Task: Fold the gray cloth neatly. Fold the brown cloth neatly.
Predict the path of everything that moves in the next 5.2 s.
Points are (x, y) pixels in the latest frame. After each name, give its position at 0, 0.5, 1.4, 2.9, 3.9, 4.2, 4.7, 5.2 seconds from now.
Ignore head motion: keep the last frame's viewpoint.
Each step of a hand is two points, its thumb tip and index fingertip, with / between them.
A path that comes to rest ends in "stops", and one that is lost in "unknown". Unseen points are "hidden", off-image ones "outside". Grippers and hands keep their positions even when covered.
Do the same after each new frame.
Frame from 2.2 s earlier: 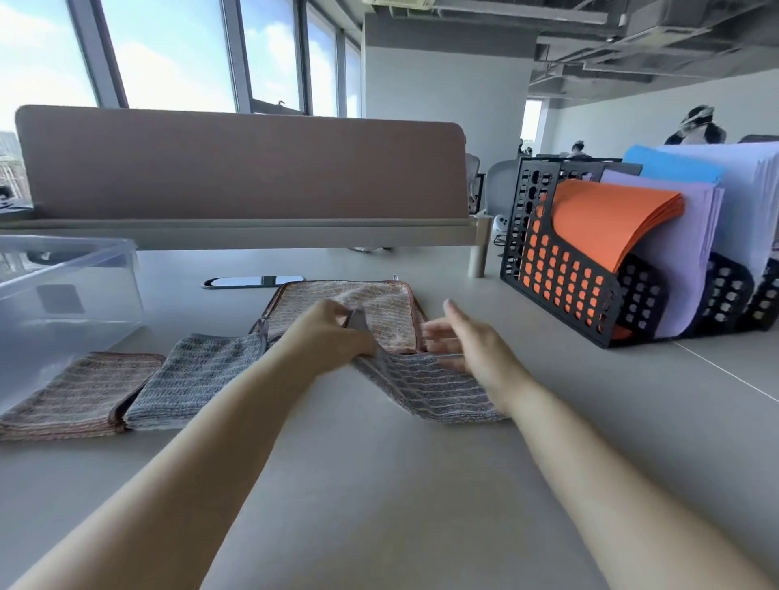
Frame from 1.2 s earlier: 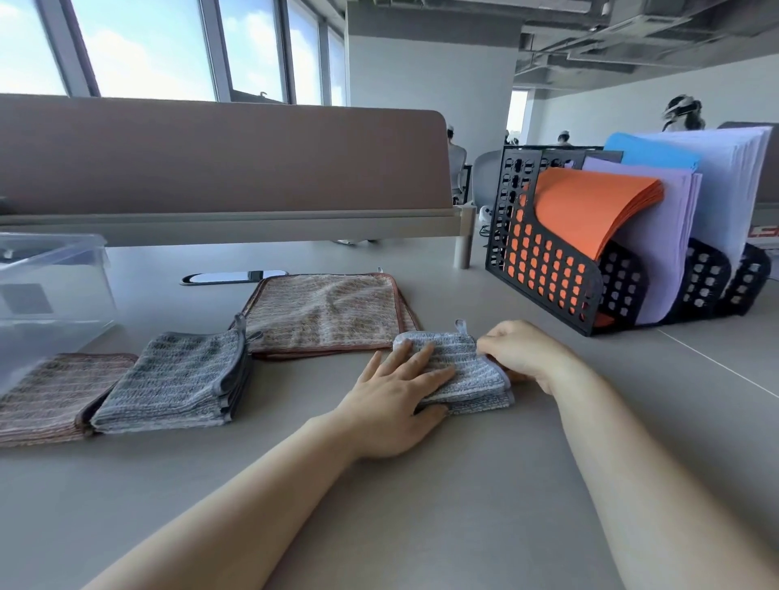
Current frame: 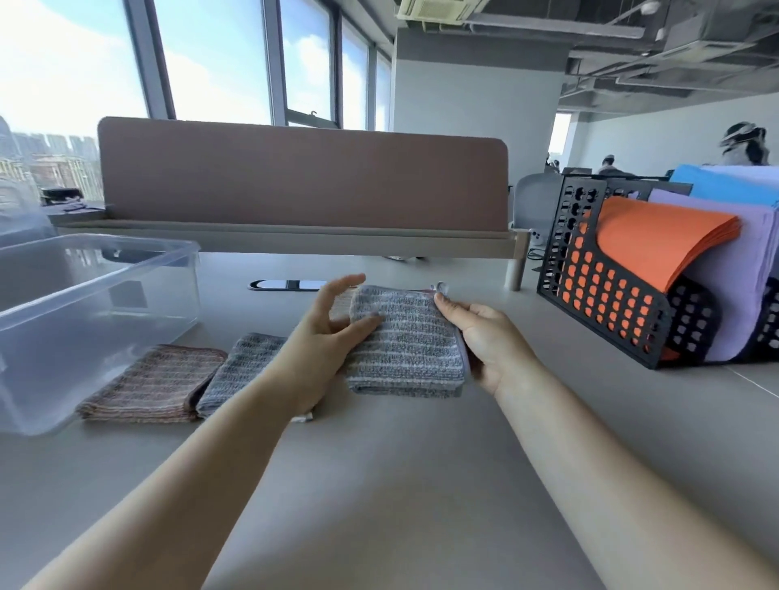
gray striped cloth: (405, 341) (269, 336) (262, 352) (263, 359) stops
brown striped cloth: (393, 319) (393, 319) (393, 319) (425, 322) (466, 355) (461, 363) (477, 342) (474, 346)
left hand: (377, 316)/(373, 282) (248, 326)/(256, 303) (237, 341)/(243, 324) (393, 358)/(402, 321) (386, 325)/(381, 321) (385, 342)/(374, 337) (381, 298)/(381, 310) (379, 307)/(385, 296)
right hand: (431, 296)/(430, 305) (314, 338)/(308, 310) (305, 360)/(304, 329) (515, 327)/(511, 323) (540, 314)/(539, 316) (515, 335)/(517, 336) (557, 297)/(559, 298) (558, 301)/(555, 299)

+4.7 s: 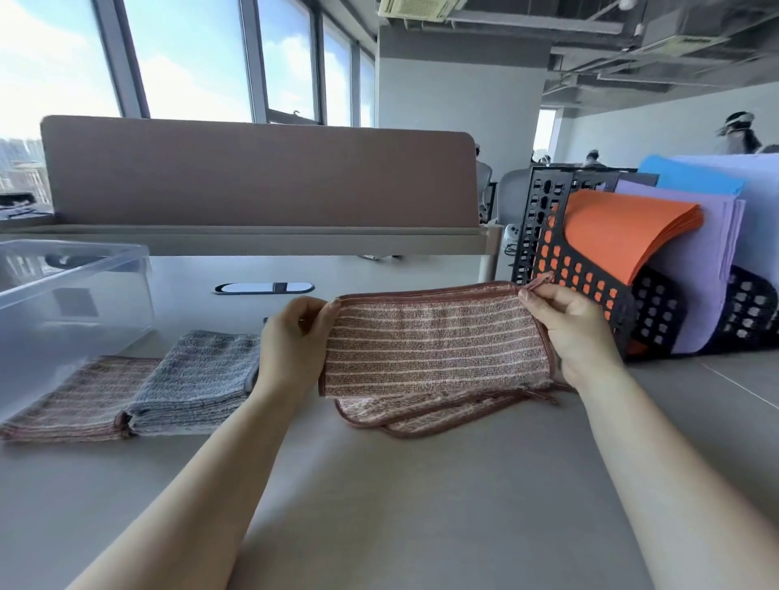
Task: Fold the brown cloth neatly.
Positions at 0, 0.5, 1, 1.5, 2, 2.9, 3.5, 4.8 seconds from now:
brown striped cloth: (436, 343) (433, 346) (431, 350) (420, 379) (404, 372) (482, 370) (470, 357) (435, 366)
left hand: (331, 300)/(332, 313) (330, 309)/(338, 297) (328, 305)/(331, 305) (340, 331)/(319, 327) (372, 347)/(367, 303) (462, 411)/(478, 355) (437, 320)/(409, 309) (407, 318)/(410, 319)
right hand: (516, 294)/(517, 295) (518, 297)/(514, 296) (515, 293)/(516, 297) (484, 316)/(498, 298) (412, 345)/(407, 338) (502, 354)/(502, 357) (487, 327)/(479, 309) (453, 323)/(464, 313)

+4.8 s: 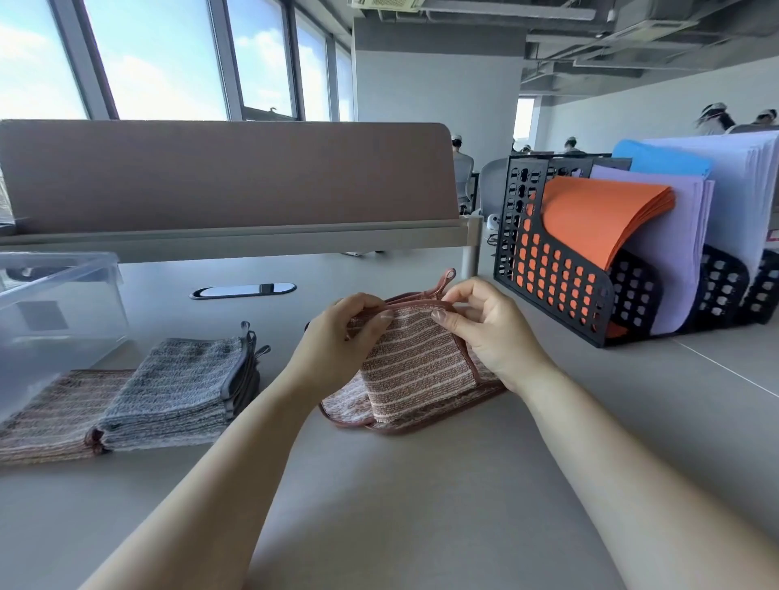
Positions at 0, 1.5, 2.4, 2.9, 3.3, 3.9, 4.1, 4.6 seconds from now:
brown striped cloth: (416, 361) (415, 361) (428, 365) (422, 343) (396, 352) (394, 341) (359, 342) (57, 329)
left hand: (387, 314)/(390, 315) (394, 318)/(385, 318) (412, 340)/(394, 326) (381, 304)/(399, 312) (354, 302)/(363, 328) (379, 365)/(382, 307) (334, 383)/(343, 296) outside/(51, 324)
right hand: (433, 317)/(443, 306) (440, 311)/(445, 304) (444, 309)/(441, 293) (448, 293)/(450, 288) (421, 343)/(424, 303) (433, 351)/(415, 301) (421, 370)/(392, 301) (151, 348)/(182, 276)

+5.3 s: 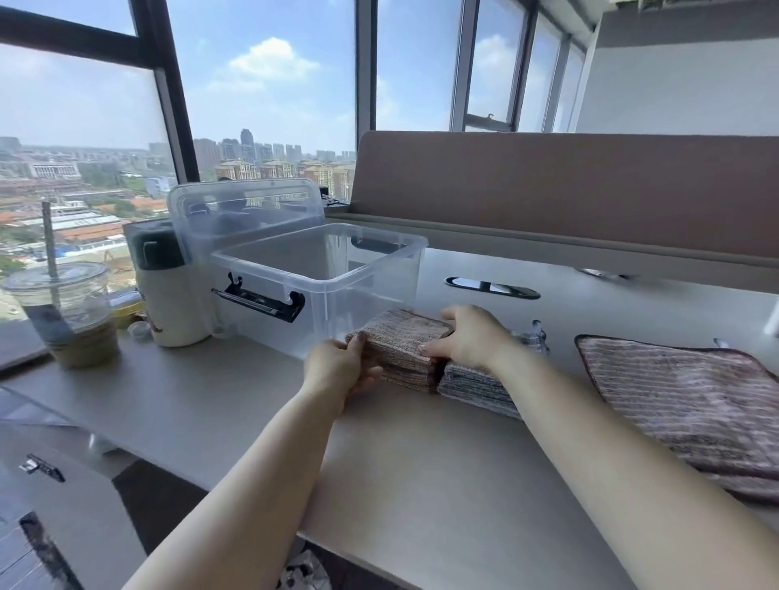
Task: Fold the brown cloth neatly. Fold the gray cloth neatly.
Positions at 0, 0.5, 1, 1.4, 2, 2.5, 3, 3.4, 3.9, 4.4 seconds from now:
brown striped cloth: (404, 336) (399, 338) (429, 344) stops
brown striped cloth: (688, 401) (688, 401) (688, 401) (688, 401) (716, 401) (744, 406) (768, 451) (720, 450) (744, 435) (761, 418)
left hand: (361, 332)/(367, 350) (363, 349)/(378, 374) (449, 320)/(464, 339) (690, 446)/(688, 433) (673, 417)/(664, 414) (622, 368)/(627, 361) (654, 369)/(653, 370) (624, 372)/(610, 375) (640, 359)/(637, 359) (645, 343)/(650, 333)
right hand: (419, 348)/(440, 319) (419, 344)/(420, 334) (515, 325)/(508, 321) (766, 422)/(761, 418) outside outside outside outside outside outside

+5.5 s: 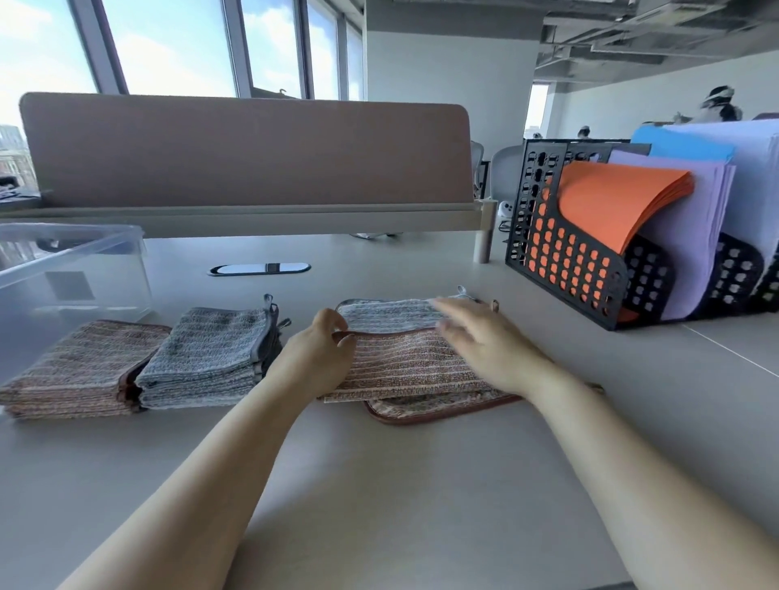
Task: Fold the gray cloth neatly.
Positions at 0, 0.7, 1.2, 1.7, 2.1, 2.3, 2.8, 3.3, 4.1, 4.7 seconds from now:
brown striped cloth: (408, 364) (460, 355) (479, 347) (477, 353) (461, 321) (451, 322) (441, 313) (283, 285) (108, 332) (112, 338)
left hand: (351, 330)/(345, 321) (465, 311)/(459, 251) (458, 357)/(467, 329) (466, 363)/(472, 338) (421, 285)/(430, 301) (417, 285)/(434, 293) (413, 280)/(414, 291) (198, 295)/(217, 291) (1, 386)/(10, 368) (6, 377)/(37, 388)
right hand: (435, 319)/(428, 292) (482, 271)/(463, 303) (504, 334)/(507, 335) (496, 334)/(511, 342) (496, 303)/(490, 284) (485, 288)/(474, 284) (471, 271)/(466, 275) (323, 262)/(324, 264) (161, 309)/(162, 307) (161, 321)/(180, 328)

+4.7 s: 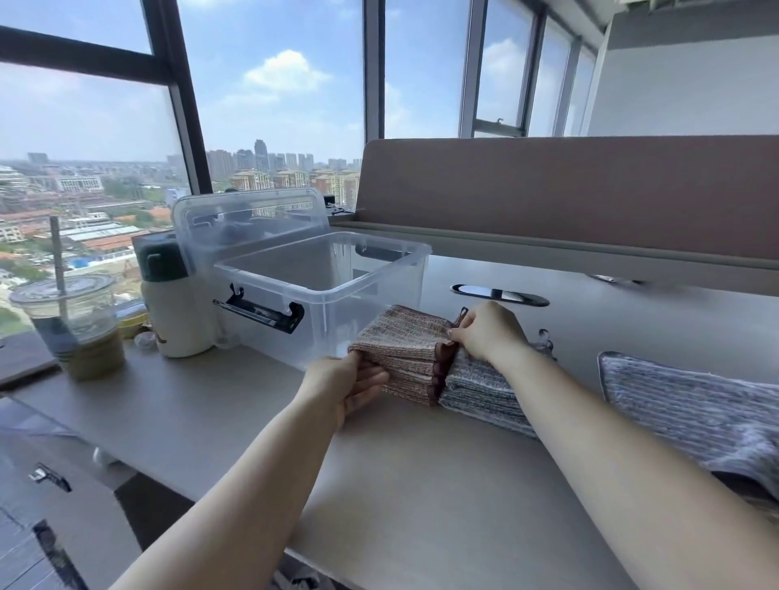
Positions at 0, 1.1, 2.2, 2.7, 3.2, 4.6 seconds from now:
brown striped cloth: (405, 333) (388, 332) stops
gray striped cloth: (694, 411) (694, 411) outside outside (763, 462) outside
left hand: (361, 348)/(377, 363) (520, 324)/(519, 339) (720, 353)/(720, 349) (681, 380)/(665, 376) (645, 396)/(629, 389) (689, 353)/(685, 355)
right hand: (448, 331)/(460, 340) (578, 352)/(583, 356) outside outside outside outside

